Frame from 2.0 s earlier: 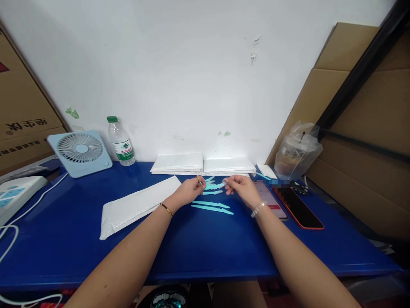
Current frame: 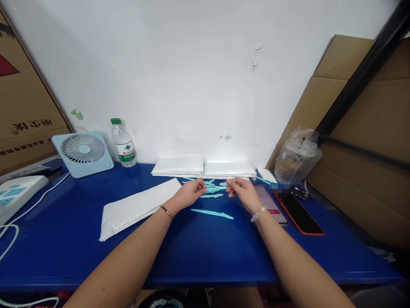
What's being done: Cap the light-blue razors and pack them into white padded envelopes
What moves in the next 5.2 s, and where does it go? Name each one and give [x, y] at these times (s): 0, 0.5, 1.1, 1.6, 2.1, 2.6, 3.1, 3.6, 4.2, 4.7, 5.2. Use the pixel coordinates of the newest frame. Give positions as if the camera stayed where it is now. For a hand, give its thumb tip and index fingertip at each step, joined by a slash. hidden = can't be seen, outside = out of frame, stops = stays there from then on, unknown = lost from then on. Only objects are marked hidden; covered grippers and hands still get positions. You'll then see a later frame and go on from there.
bunch of light-blue razors: [209, 188] [209, 188] [209, 188] [209, 188] [209, 188] [210, 191] [208, 191] [213, 200] [220, 191] [220, 207] [233, 191]
light-blue razor: [213, 213] [213, 213] [213, 213] [211, 191] [212, 189] [212, 198] hidden hidden hidden hidden hidden
clear plastic razor cap: hidden hidden [228, 188] [229, 190] [228, 189] [219, 197] hidden hidden hidden hidden hidden
left hand: [208, 190]/[205, 191] [207, 190]/[204, 192] [212, 209]/[210, 201] [206, 194]/[202, 195] [205, 193]/[202, 194] [210, 198]/[206, 184] [211, 205]/[205, 179] [206, 205]/[207, 200] [221, 199]/[220, 196] [231, 230]/[227, 221] [169, 206]/[171, 185]
right hand: [230, 180]/[230, 186] [226, 184]/[223, 186] [230, 189]/[228, 190] [232, 190]/[230, 190] [230, 189]/[228, 189] [223, 196]/[222, 197] [215, 211]/[214, 180] [219, 205]/[214, 198] [224, 188]/[216, 176] [213, 208]/[206, 204] [222, 184]/[221, 185]

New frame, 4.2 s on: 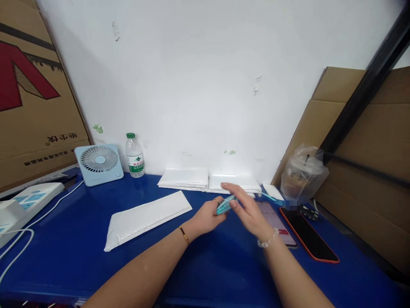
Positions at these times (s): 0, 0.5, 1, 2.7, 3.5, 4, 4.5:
white padded envelope: [147, 218] [147, 218] [146, 220] hidden [194, 264] [173, 235] [182, 170]
bunch of light-blue razors: [225, 205] [225, 221] [236, 205] [237, 255] [207, 234] hidden hidden
left hand: [225, 214]/[225, 212] [236, 248]/[232, 239] [174, 219]/[176, 197] unknown
right hand: [229, 203]/[221, 190] [218, 222]/[211, 219] [226, 199]/[225, 200] [209, 246]/[203, 238] [219, 256]/[218, 250] [202, 236]/[199, 227] [207, 165]/[208, 172]

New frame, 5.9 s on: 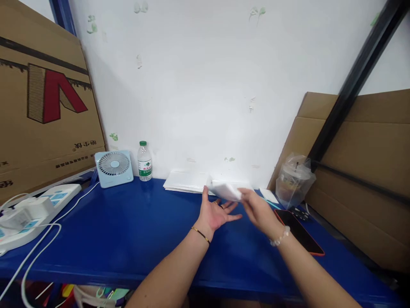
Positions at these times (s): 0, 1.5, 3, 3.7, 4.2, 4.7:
white padded envelope: [188, 178] [175, 199] [200, 173] [204, 172] stops
white padded envelope: [225, 191] [233, 234] [228, 231] [227, 192] [208, 186] [206, 176]
left hand: [207, 187]/[224, 194] [169, 193]/[163, 194] [195, 180]/[200, 165] [202, 207]/[213, 212] [204, 172]/[204, 171] [212, 167]/[208, 163]
right hand: [244, 201]/[239, 198] [252, 234]/[247, 228] [252, 232]/[245, 226] [238, 192]/[233, 186] [232, 192]/[226, 191] [229, 193]/[229, 202]

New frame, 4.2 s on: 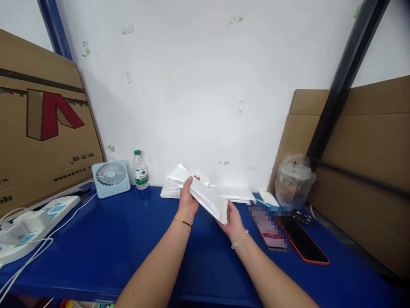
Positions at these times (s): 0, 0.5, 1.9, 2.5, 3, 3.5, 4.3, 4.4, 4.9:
white padded envelope: [199, 193] [195, 183] [155, 217] stops
bunch of light-blue razors: hidden [222, 212] [215, 230] [211, 232] stops
light-blue razor: hidden hidden hidden [217, 223] [217, 219] [213, 216] [216, 215] [216, 215] hidden
light-blue razor: hidden hidden hidden hidden hidden hidden [218, 228] [216, 226] [213, 217]
left hand: [192, 179]/[193, 178] [197, 174]/[194, 170] [211, 220]/[211, 212] [212, 220]/[210, 222] [212, 219]/[209, 221] [213, 221]/[211, 218] [213, 230]/[210, 229] [214, 227]/[210, 227] [213, 222]/[210, 218]
right hand: [225, 198]/[219, 197] [222, 199]/[222, 209] [223, 210]/[224, 217] [229, 220]/[230, 223] [227, 221]/[228, 221] [230, 227]/[231, 223] [226, 231]/[227, 228] [224, 229]/[225, 227] [230, 224]/[231, 222]

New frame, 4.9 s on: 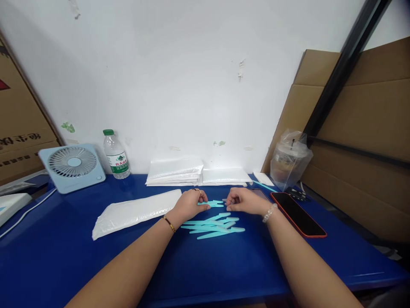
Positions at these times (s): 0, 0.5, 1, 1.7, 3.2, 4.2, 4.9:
left hand: [211, 208]/[206, 204] [209, 208]/[204, 211] [205, 207]/[203, 206] [208, 208]/[206, 209] [216, 216]/[212, 214] [212, 209]/[211, 211] [210, 215]/[210, 204]
right hand: [229, 209]/[230, 207] [230, 210]/[232, 208] [228, 206]/[231, 205] [229, 205]/[232, 204] [226, 219]/[229, 217] [227, 211]/[228, 212] [234, 216]/[237, 212]

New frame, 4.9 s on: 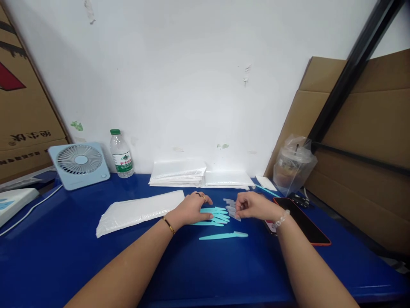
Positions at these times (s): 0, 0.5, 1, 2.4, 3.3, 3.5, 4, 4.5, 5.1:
light-blue razor: [224, 235] [219, 210] [209, 194] [209, 203] hidden hidden hidden hidden hidden
light-blue razor: hidden hidden hidden [215, 209] [216, 202] [213, 199] [208, 193] [208, 193] hidden
left hand: [212, 217]/[212, 206] [218, 208]/[216, 214] [209, 192]/[210, 199] [210, 210]/[207, 209] [210, 201]/[208, 203] [208, 198]/[206, 201] [207, 210]/[205, 213] [206, 201]/[206, 195] [209, 213]/[208, 213]
right hand: [237, 219]/[239, 215] [230, 217]/[230, 217] [239, 186]/[235, 185] [237, 211]/[235, 213] [227, 203]/[226, 203] [226, 201]/[225, 199] [236, 208]/[236, 210] [234, 201]/[234, 204] [231, 203]/[233, 206]

